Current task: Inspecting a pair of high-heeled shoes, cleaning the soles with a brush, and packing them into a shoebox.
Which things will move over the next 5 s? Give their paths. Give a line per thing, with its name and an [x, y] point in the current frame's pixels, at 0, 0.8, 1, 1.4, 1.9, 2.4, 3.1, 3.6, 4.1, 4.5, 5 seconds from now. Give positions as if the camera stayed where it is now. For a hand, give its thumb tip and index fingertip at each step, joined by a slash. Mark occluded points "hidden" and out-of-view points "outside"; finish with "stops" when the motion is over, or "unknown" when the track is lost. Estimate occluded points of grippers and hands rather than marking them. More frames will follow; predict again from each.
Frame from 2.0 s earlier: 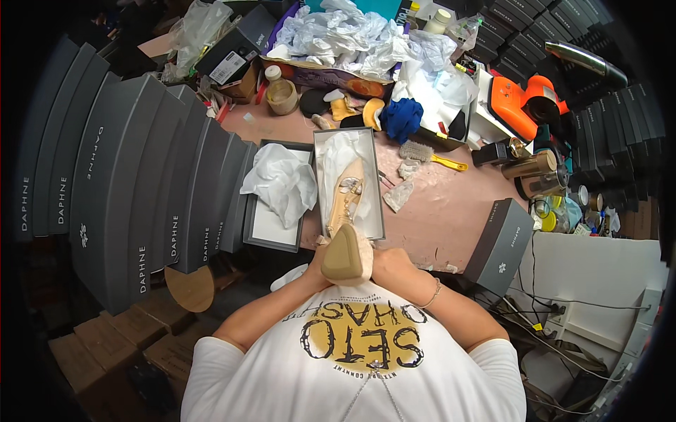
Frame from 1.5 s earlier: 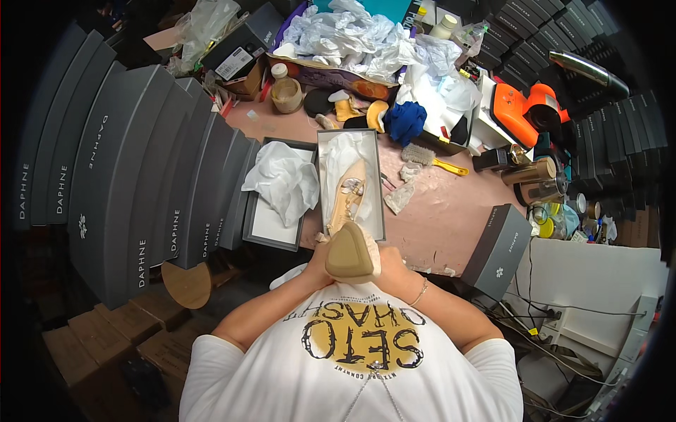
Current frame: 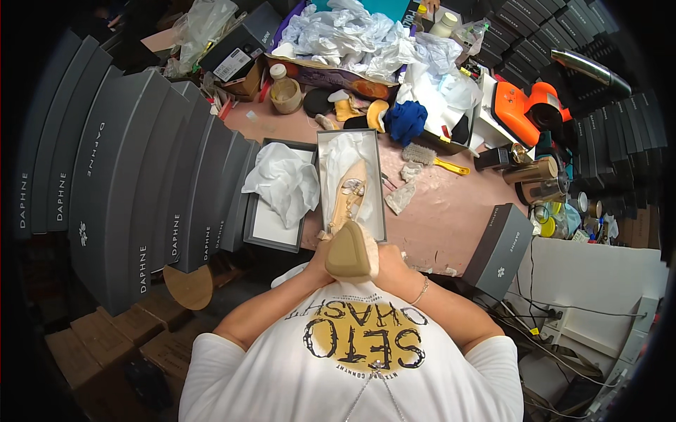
beige pointed high-heeled shoe: [352, 252] [345, 248] [346, 246] [358, 263] [346, 274] [342, 275] [341, 258] [344, 255] [349, 265] [345, 259] [345, 270]
left hand: [354, 258]/[358, 236] [344, 240]/[356, 232] [350, 241]/[358, 232] [356, 232]/[370, 240] [369, 249]/[375, 243] [367, 245]/[373, 244] [369, 243]/[374, 236] [353, 228]/[369, 239] [360, 228]/[372, 242] [362, 226]/[373, 240] [375, 232]/[373, 229]
right hand: [360, 262]/[361, 259] [373, 268]/[370, 261] [370, 266]/[363, 256] [375, 267]/[371, 259] [373, 269]/[372, 260] [373, 274]/[374, 268] [388, 269]/[383, 262] [368, 266]/[367, 256] [376, 269]/[375, 263] [372, 267]/[374, 262] [386, 267]/[383, 258]

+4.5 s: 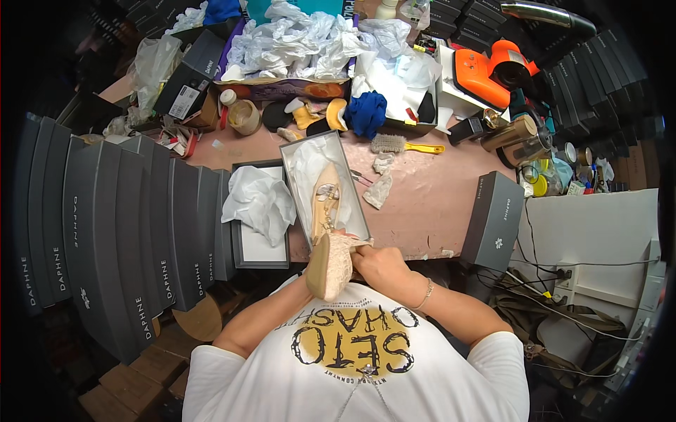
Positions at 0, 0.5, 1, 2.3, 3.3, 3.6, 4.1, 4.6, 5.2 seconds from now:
beige pointed high-heeled shoe: [332, 266] [334, 277] [340, 266] [335, 263] [337, 258] [336, 256] [341, 260] [332, 252] [337, 261]
left hand: [342, 229]/[356, 242] [354, 234]/[354, 230] [336, 219]/[365, 244] [339, 216]/[361, 236] [340, 215]/[361, 241] [341, 215]/[363, 241] [341, 220]/[366, 242] [336, 214]/[358, 226] [338, 219]/[360, 239]
right hand: [359, 268]/[362, 263] [373, 266]/[369, 258] [363, 267]/[360, 260] [375, 268]/[374, 264] [363, 261]/[362, 257] [367, 265]/[366, 259] [366, 265]/[365, 259] [380, 262]/[378, 257] [370, 266]/[367, 261]

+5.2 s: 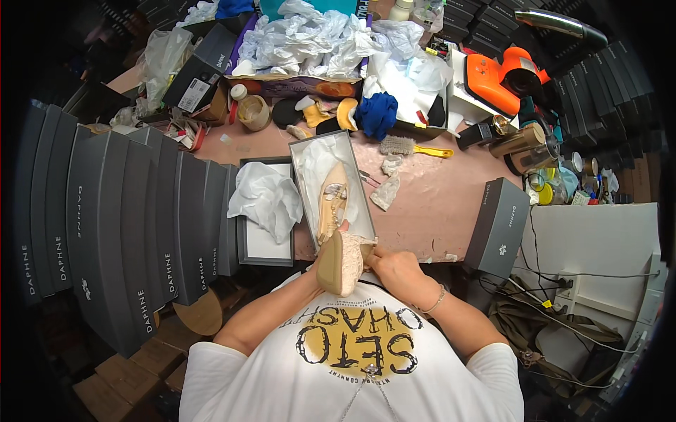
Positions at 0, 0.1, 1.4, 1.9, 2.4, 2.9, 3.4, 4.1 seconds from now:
small off-white wiping cloth: hidden hidden [366, 253] [372, 244] [378, 235] [384, 226] [376, 229] [365, 226]
left hand: [344, 220]/[366, 240] [345, 216]/[369, 236] [340, 215]/[366, 234] [348, 235]/[362, 232] [349, 219]/[364, 238] [342, 220]/[358, 222] [344, 220]/[367, 235] [343, 218]/[364, 234]
right hand: [375, 268]/[372, 262] [370, 264]/[367, 258] [372, 263]/[369, 256] [372, 265]/[370, 261] [368, 262]/[367, 261] [379, 251]/[382, 231] [361, 250]/[358, 235] [364, 251]/[362, 230]

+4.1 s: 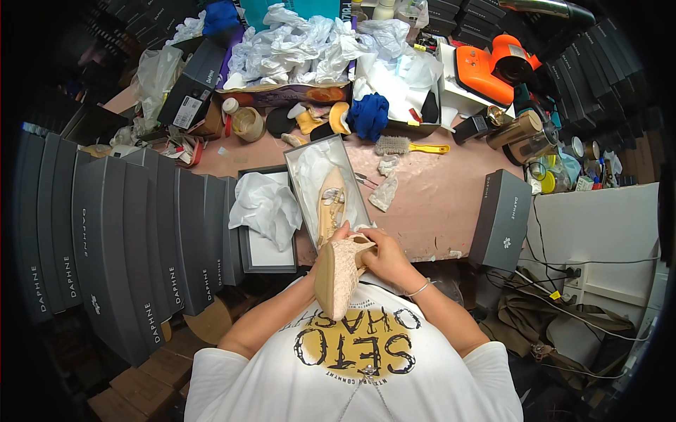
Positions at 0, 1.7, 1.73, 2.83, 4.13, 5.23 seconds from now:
beige pointed high-heeled shoe: [338, 274] [337, 256] [337, 256] [326, 276] [276, 237] [273, 249]
small off-white wiping cloth: [363, 229] [397, 234] [397, 229] [381, 247] [289, 162] [282, 94]
left hand: [341, 222]/[363, 237] [339, 223]/[359, 234] [340, 224]/[360, 234] [353, 262]/[352, 248] [265, 206]/[282, 204] [262, 216]/[280, 211]
right hand: [364, 253]/[361, 233] [406, 231]/[406, 223] [405, 230]/[405, 222] [389, 238]/[388, 234] [280, 148]/[277, 146] [286, 86]/[296, 75]

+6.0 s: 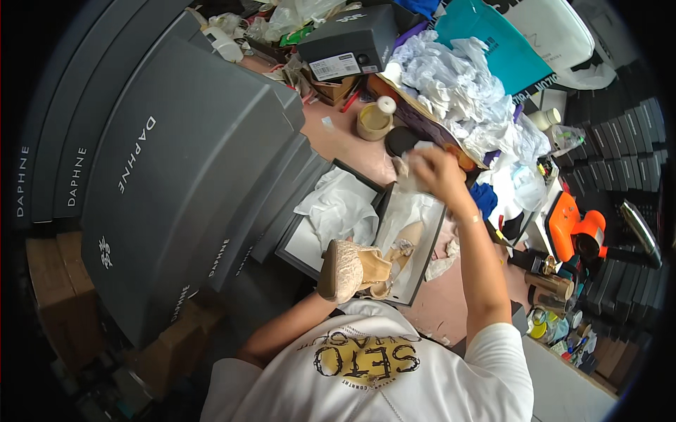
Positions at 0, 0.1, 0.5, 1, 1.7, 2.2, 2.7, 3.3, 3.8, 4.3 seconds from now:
beige pointed high-heeled shoe: [351, 270] [359, 274] [394, 302] [392, 308] [389, 305] [391, 309] [399, 303] [397, 315] [397, 304] [398, 308]
small off-white wiping cloth: [414, 172] [417, 249] hidden hidden hidden hidden hidden hidden hidden [394, 331]
left hand: [338, 245]/[360, 243] [355, 261]/[367, 253] [393, 311]/[397, 293] [385, 317]/[397, 301] [389, 299]/[397, 295] [388, 293]/[398, 293] [394, 297]/[401, 292] [394, 294]/[402, 295] [394, 305]/[400, 295] [394, 293]/[401, 292]
right hand: [414, 167]/[411, 159] [419, 244]/[414, 234] [399, 318]/[397, 309] [398, 327]/[396, 324] [396, 328]/[395, 325] [408, 333]/[406, 331] [398, 327]/[397, 318] [396, 330]/[398, 325] [400, 328]/[397, 325] [412, 336]/[412, 328]

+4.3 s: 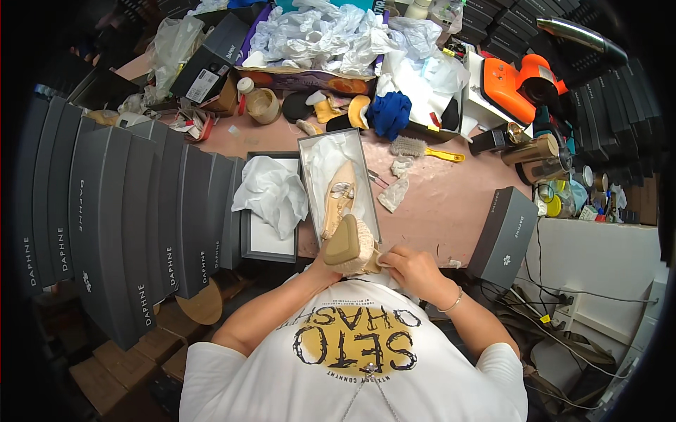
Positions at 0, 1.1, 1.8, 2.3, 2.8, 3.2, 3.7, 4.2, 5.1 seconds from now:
beige pointed high-heeled shoe: [351, 246] [259, 185] [259, 185] [259, 185] [259, 185] [262, 183] [272, 178] [245, 196] [337, 304]
beige pointed high-heeled shoe: [339, 195] [339, 195] [310, 187] [316, 176] [349, 185] [339, 200] [351, 194] [367, 178] [378, 288]
small off-white wiping cloth: [389, 276] hidden [346, 268] [412, 159] stops
left hand: [349, 235]/[358, 232] [262, 214]/[288, 226] [290, 202]/[302, 191] [306, 206]/[319, 198] [323, 218]/[325, 207] [263, 202]/[270, 189] [273, 191]/[272, 185] [231, 190]/[242, 175] [324, 290]/[331, 275]
right hand: [391, 269]/[385, 262] [346, 252]/[342, 251] [362, 275]/[351, 267] [381, 221]/[377, 183] [347, 255]/[350, 232] [369, 235]/[352, 215] [362, 219]/[359, 214] [376, 183]/[371, 179] [389, 240]/[367, 246]

